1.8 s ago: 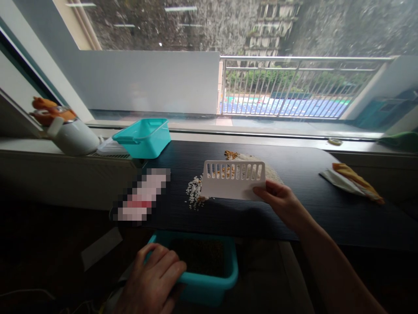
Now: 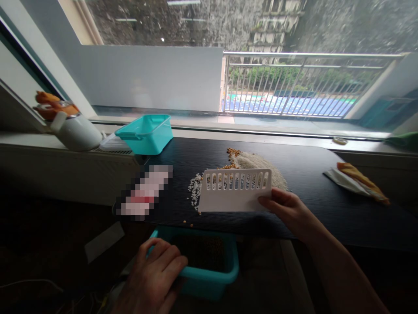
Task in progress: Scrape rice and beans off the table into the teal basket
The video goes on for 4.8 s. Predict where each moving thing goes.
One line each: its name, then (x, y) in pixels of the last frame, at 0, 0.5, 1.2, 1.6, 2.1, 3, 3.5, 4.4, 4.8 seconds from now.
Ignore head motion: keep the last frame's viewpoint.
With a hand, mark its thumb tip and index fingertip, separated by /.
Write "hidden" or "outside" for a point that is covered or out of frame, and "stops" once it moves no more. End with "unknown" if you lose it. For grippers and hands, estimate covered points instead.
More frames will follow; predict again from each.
white slotted plastic scraper: (235, 190) (221, 192) (243, 184) (241, 169) (234, 166) (235, 168) (234, 170) (235, 175) (232, 175)
pile of rice and beans: (225, 174) (228, 171) (223, 176) (223, 176) (211, 184) (208, 187) (206, 188) (201, 189) (199, 189)
right hand: (258, 198)/(251, 192) (245, 201)/(239, 195) (263, 197)/(259, 190) (258, 179)/(254, 174) (251, 174)/(248, 170) (253, 176)/(249, 171) (253, 178)/(250, 173) (255, 183)/(251, 178) (253, 183)/(248, 179)

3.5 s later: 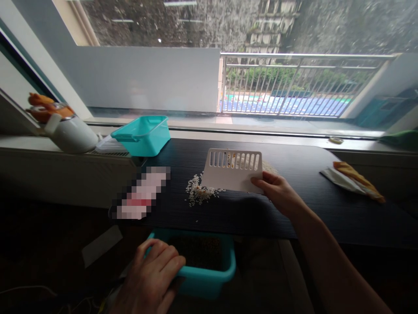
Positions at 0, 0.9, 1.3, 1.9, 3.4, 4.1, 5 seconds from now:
white slotted plastic scraper: (233, 170) (234, 176) (231, 176) (229, 176) (243, 208) (246, 168) (262, 181)
teal plastic basket: (192, 263) (193, 262) (192, 261) (191, 261) (191, 260) (201, 260) (207, 266)
pile of rice and beans: (204, 189) (199, 190) (197, 190) (196, 192) (225, 175) (215, 182) (217, 184)
left hand: (171, 268)/(188, 269) (172, 269)/(189, 270) (172, 268)/(187, 271) (171, 266)/(186, 269) (174, 265)/(184, 266) (182, 266)/(193, 262) (192, 274)/(199, 271)
right hand: (252, 178)/(248, 174) (253, 183)/(249, 178) (251, 183)/(246, 179) (250, 184)/(244, 179) (268, 218)/(260, 209) (263, 179)/(259, 176) (284, 200)/(278, 192)

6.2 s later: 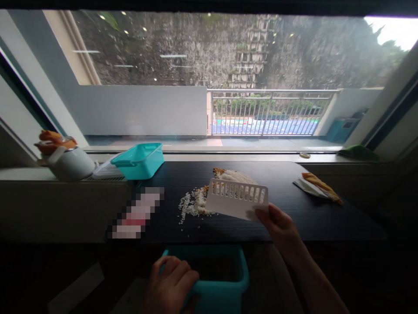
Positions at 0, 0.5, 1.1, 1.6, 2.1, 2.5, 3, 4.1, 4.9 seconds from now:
white slotted plastic scraper: (237, 200) (236, 202) (235, 206) (234, 214) (251, 196) (246, 194) (248, 197) (237, 194) (237, 208)
teal plastic basket: (205, 277) (187, 279) (194, 280) (196, 280) (204, 280) (205, 279) (207, 279) (209, 279) (201, 280)
pile of rice and beans: (201, 201) (200, 200) (200, 200) (216, 189) (209, 199) (208, 200) (209, 200) (204, 202) (206, 197)
left hand: (192, 287)/(198, 282) (175, 286)/(182, 280) (179, 286)/(187, 280) (182, 284)/(190, 279) (188, 287)/(197, 284) (188, 286)/(198, 282) (192, 285)/(202, 281) (193, 284)/(203, 281) (186, 286)/(196, 281)
right hand: (257, 208)/(252, 204) (254, 212)/(252, 207) (254, 213)/(250, 209) (255, 224)/(250, 218) (267, 207)/(266, 203) (262, 203)/(260, 200) (265, 207)/(263, 201) (254, 203)/(251, 198) (258, 217)/(254, 209)

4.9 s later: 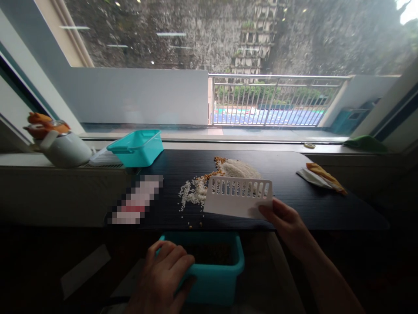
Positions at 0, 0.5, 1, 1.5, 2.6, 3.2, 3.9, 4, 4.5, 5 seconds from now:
white slotted plastic scraper: (238, 197) (218, 211) (248, 188) (232, 180) (231, 183) (238, 192) (220, 206) (221, 205) (234, 194) (240, 179)
teal plastic basket: (201, 265) (187, 265) (198, 263) (200, 263) (200, 263) (199, 263) (189, 262) (187, 262) (190, 261) (196, 261)
pile of rice and beans: (206, 186) (219, 179) (206, 188) (200, 192) (198, 192) (201, 191) (219, 179) (219, 178) (219, 178) (207, 187)
left hand: (186, 270)/(196, 266) (169, 270)/(180, 266) (182, 268)/(194, 264) (185, 266)/(196, 263) (187, 266)/(198, 262) (185, 264)/(196, 263) (174, 265)/(184, 261) (173, 264)/(183, 260) (175, 264)/(187, 260) (179, 264)/(192, 259)
right hand: (260, 206)/(255, 198) (241, 216)/(235, 210) (266, 198)/(263, 193) (249, 188)/(246, 184) (250, 191)/(246, 187) (258, 198)/(255, 191) (243, 210)/(237, 204) (244, 210)/(238, 204) (251, 207)/(248, 203) (254, 187)/(252, 184)

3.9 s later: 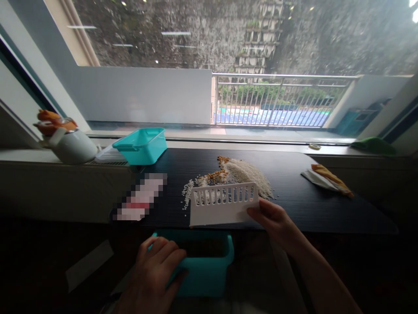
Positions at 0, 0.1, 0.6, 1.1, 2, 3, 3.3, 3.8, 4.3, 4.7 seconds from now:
white slotted plastic scraper: (224, 205) (225, 204) (238, 194) (244, 178) (233, 181) (243, 195) (235, 203) (225, 179) (221, 184) (223, 190)
teal plastic basket: (192, 260) (190, 259) (193, 259) (199, 259) (200, 258) (201, 258) (200, 259) (198, 258) (194, 259) (192, 258)
pile of rice and beans: (223, 178) (223, 177) (223, 177) (211, 186) (202, 190) (206, 187) (221, 177) (202, 196) (195, 195) (209, 184)
left hand: (177, 262)/(188, 258) (176, 261)/(186, 257) (178, 261)/(190, 257) (183, 261)/(196, 257) (186, 259)/(195, 259) (187, 259)/(199, 256) (186, 259)/(196, 257) (183, 259)/(194, 257) (180, 260)/(191, 256) (178, 259)/(189, 256)
right hand: (248, 209)/(241, 204) (248, 209)/(241, 203) (255, 206)/(252, 203) (258, 187)/(256, 184) (251, 189)/(247, 184) (263, 205)/(259, 197) (259, 211)/(252, 204) (241, 187)/(238, 185) (239, 191)/(236, 189) (243, 199)/(239, 195)

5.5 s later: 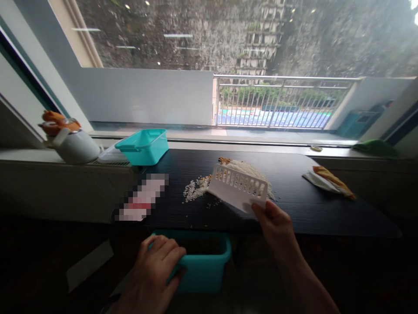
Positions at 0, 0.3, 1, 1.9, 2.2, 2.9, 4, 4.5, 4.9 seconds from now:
white slotted plastic scraper: (238, 188) (233, 177) (228, 182) (231, 207) (225, 210) (254, 173) (228, 180) (197, 160) (197, 169)
teal plastic basket: (190, 259) (193, 259) (194, 259) (193, 259) (193, 259) (194, 258) (196, 258) (188, 258) (176, 259)
pile of rice and beans: (206, 186) (207, 188) (202, 189) (224, 180) (226, 179) (222, 184) (219, 192) (214, 190) (213, 191)
left hand: (176, 260)/(188, 257) (180, 260)/(191, 256) (182, 259)/(193, 255) (182, 257)/(190, 255) (181, 259)/(191, 256) (181, 259)/(192, 257) (182, 259)/(193, 256) (170, 260)/(183, 255) (157, 258)/(169, 255)
right hand: (253, 204)/(250, 203) (247, 189)/(244, 187) (244, 191)/(241, 188) (254, 214)/(249, 208) (245, 229)/(239, 220) (267, 186)/(265, 183) (245, 189)/(240, 186) (210, 164)/(208, 165) (213, 174)/(209, 173)

